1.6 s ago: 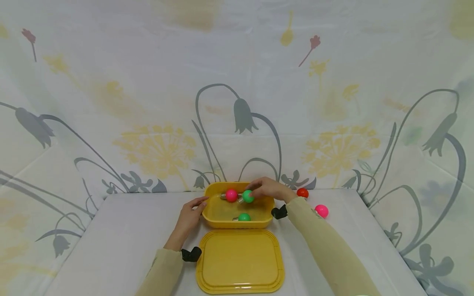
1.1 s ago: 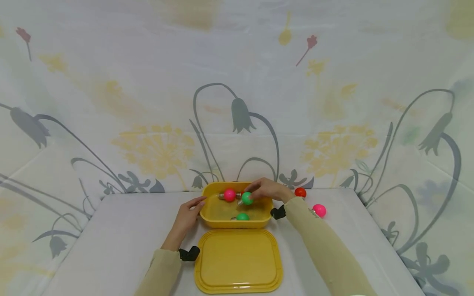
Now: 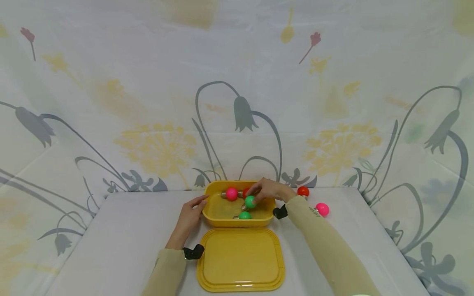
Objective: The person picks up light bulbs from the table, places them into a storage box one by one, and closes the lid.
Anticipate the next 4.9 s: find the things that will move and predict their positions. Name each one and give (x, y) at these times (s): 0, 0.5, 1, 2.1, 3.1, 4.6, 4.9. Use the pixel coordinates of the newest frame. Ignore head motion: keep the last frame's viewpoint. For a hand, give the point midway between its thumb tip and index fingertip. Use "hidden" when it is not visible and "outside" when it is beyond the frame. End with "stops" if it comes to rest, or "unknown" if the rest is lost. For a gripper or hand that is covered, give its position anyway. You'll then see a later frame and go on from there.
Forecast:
right hand: (251, 199) (251, 201) (251, 201) (251, 196) (251, 191) (295, 186) (307, 187)

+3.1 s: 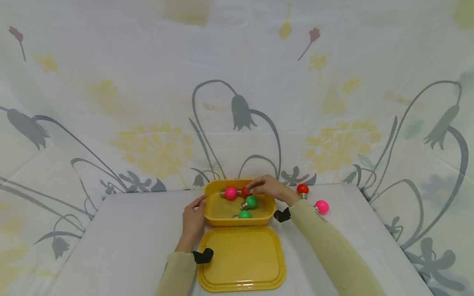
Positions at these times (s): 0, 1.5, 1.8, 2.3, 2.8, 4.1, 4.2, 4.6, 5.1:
right hand: (250, 190) (294, 185) (307, 185) (319, 186) (324, 188) (319, 201) (319, 202) (320, 205) (321, 207)

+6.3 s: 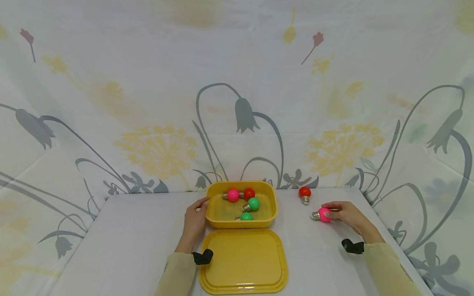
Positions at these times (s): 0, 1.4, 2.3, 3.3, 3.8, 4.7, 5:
pink light bulb: (323, 215) (323, 217) (322, 218) (319, 221) (315, 220) (306, 208) (302, 204)
right hand: (324, 210) (325, 211) (323, 213) (320, 216) (316, 215) (307, 203) (303, 199)

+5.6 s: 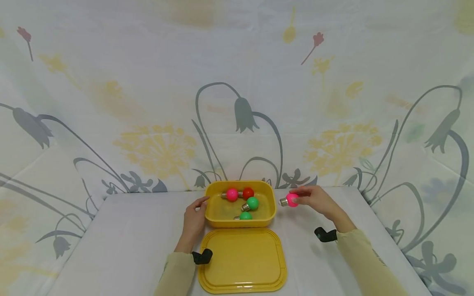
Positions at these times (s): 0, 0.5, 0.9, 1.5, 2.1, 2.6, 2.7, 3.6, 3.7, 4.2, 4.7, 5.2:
pink light bulb: (291, 200) (283, 199) (278, 199) (269, 198) (261, 198) (254, 198) (252, 198) (242, 199) (240, 198) (233, 198) (229, 199) (226, 203)
right hand: (293, 196) (285, 195) (279, 195) (270, 195) (262, 194) (255, 194) (254, 194) (242, 194) (240, 194) (233, 194) (229, 194) (226, 198)

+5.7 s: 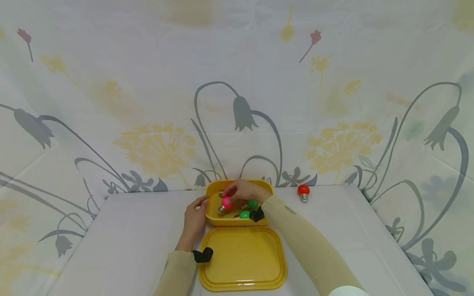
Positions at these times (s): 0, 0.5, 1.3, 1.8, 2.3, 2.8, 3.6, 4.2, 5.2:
right hand: (227, 199) (228, 200) (233, 193) (243, 189) (254, 185) (275, 182) (301, 180) (302, 190) (303, 190)

